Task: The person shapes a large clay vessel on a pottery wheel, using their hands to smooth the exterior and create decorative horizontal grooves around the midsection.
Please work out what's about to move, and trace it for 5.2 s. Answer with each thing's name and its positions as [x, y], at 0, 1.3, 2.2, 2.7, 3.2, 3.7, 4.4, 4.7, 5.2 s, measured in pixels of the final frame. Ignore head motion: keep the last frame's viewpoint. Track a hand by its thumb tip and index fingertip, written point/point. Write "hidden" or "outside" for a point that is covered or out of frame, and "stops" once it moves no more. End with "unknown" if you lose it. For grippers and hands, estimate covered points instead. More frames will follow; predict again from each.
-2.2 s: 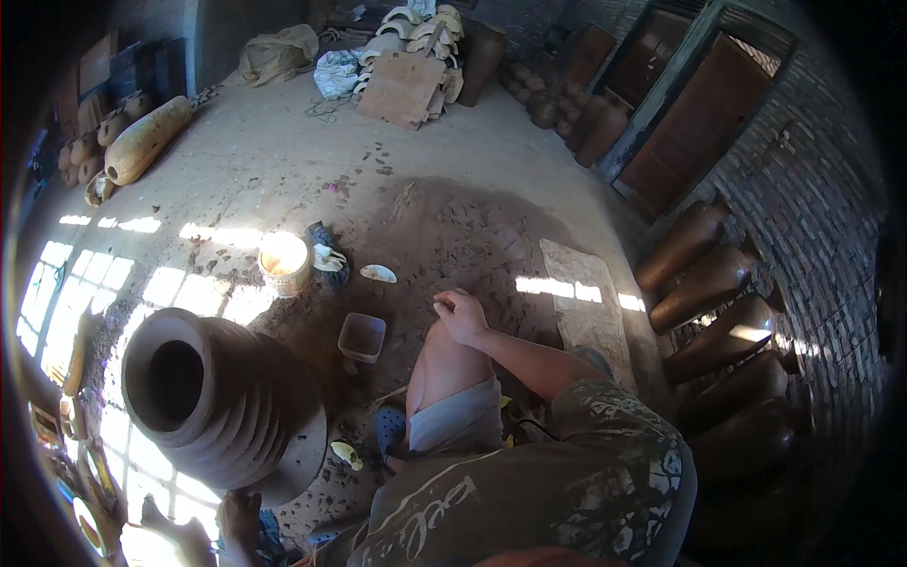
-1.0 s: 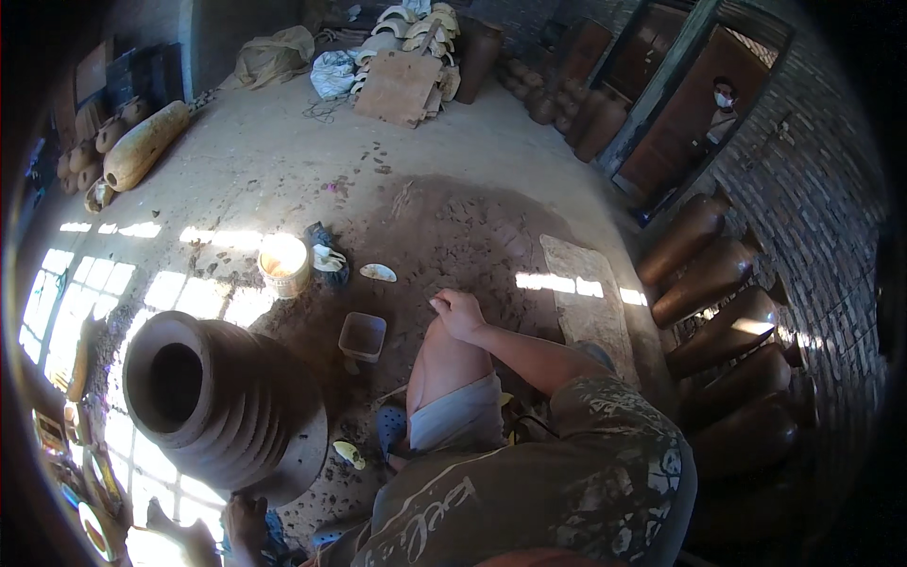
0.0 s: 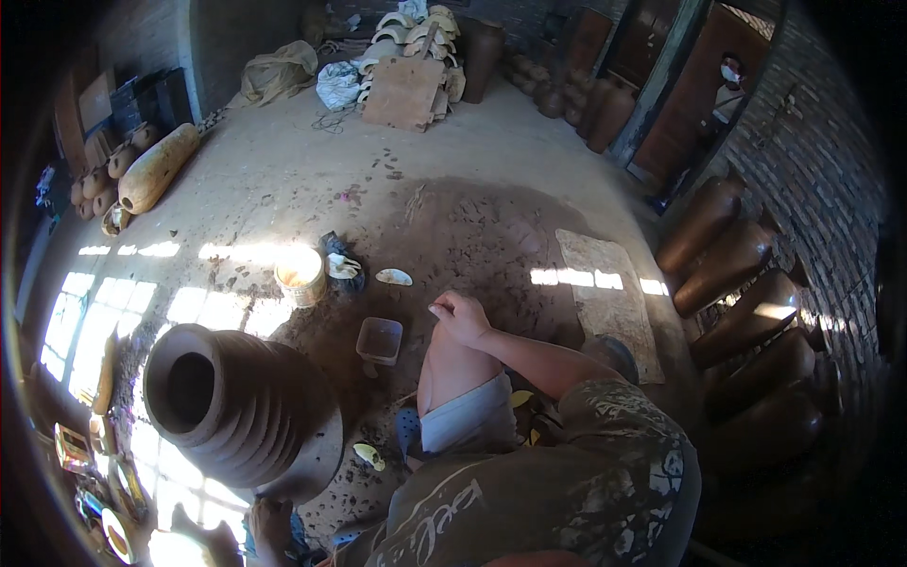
large grooved clay vessel: [235, 405] [235, 386] [237, 383] [236, 391] [232, 397] [230, 396] [224, 403] stops
left hand: [289, 509]/[279, 510] [319, 496]/[297, 490] [301, 498]/[279, 493] [272, 504]/[256, 496] [296, 507]/[277, 505] [372, 473]/[349, 476] [376, 474]/[354, 474] [362, 485]/[337, 487] [350, 493]/[328, 496]
right hand: [432, 308]/[438, 305] [313, 452]/[303, 454] [299, 450]/[287, 453] [310, 421]/[299, 425] [290, 365]/[294, 368] [287, 365]/[295, 366] [312, 440]/[311, 443] [321, 425]/[325, 427] [297, 449]/[303, 443]

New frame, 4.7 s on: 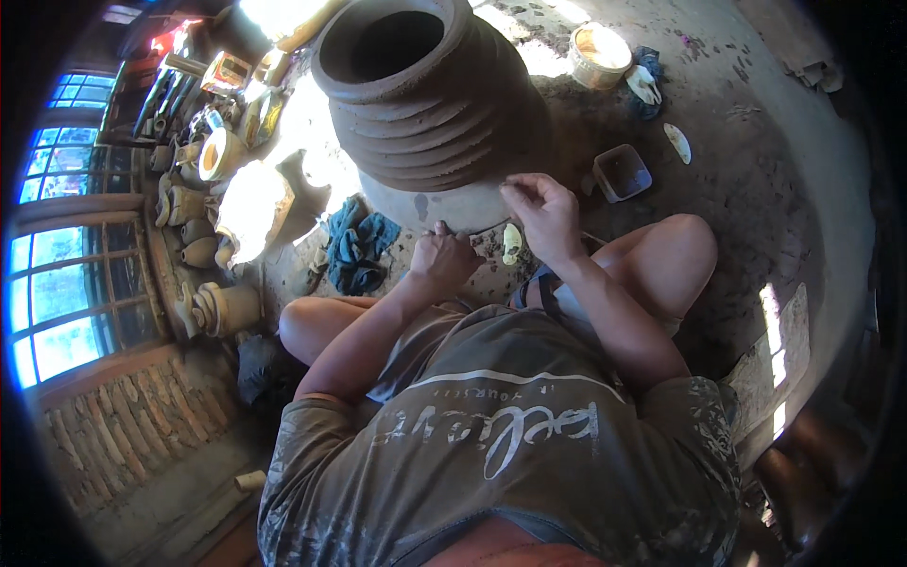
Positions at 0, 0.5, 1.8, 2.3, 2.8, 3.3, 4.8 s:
round pottery wheel: [445, 198] [447, 200] [436, 199] [436, 199] [462, 192] [455, 198] [463, 201]
left hand: [481, 263]/[459, 243] [464, 258]/[443, 242] [475, 214]/[500, 253] [494, 236]/[500, 250] [445, 225]/[422, 215] [437, 224]/[416, 221] [410, 221]/[390, 204]
right hand: [509, 187]/[509, 191] [463, 186]/[476, 186] [492, 247]/[494, 230] [500, 245]/[494, 234] [510, 187]/[509, 168] [493, 181]/[491, 166] [508, 142]/[519, 135]

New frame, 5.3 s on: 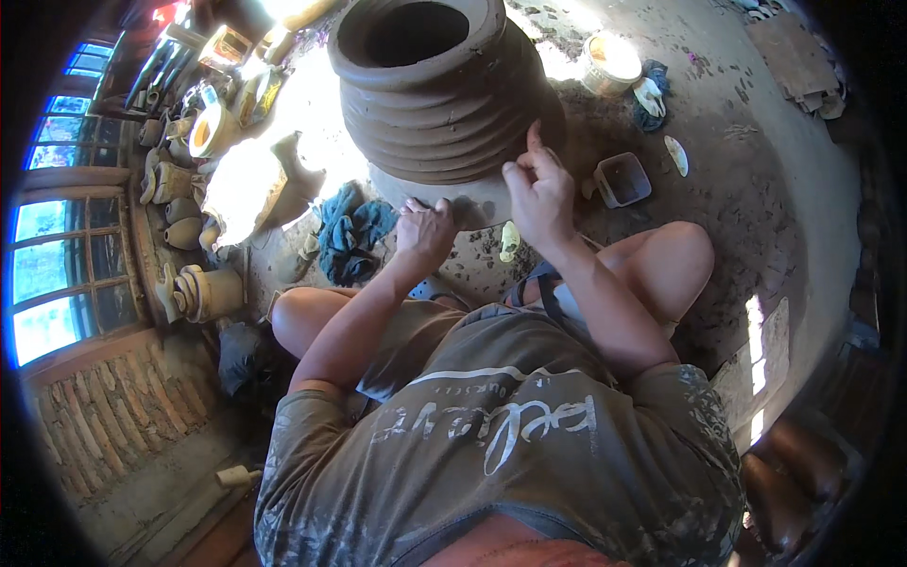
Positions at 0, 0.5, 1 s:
right hand: [512, 163]/[530, 123] [453, 235]/[447, 197] [487, 205]/[486, 166]

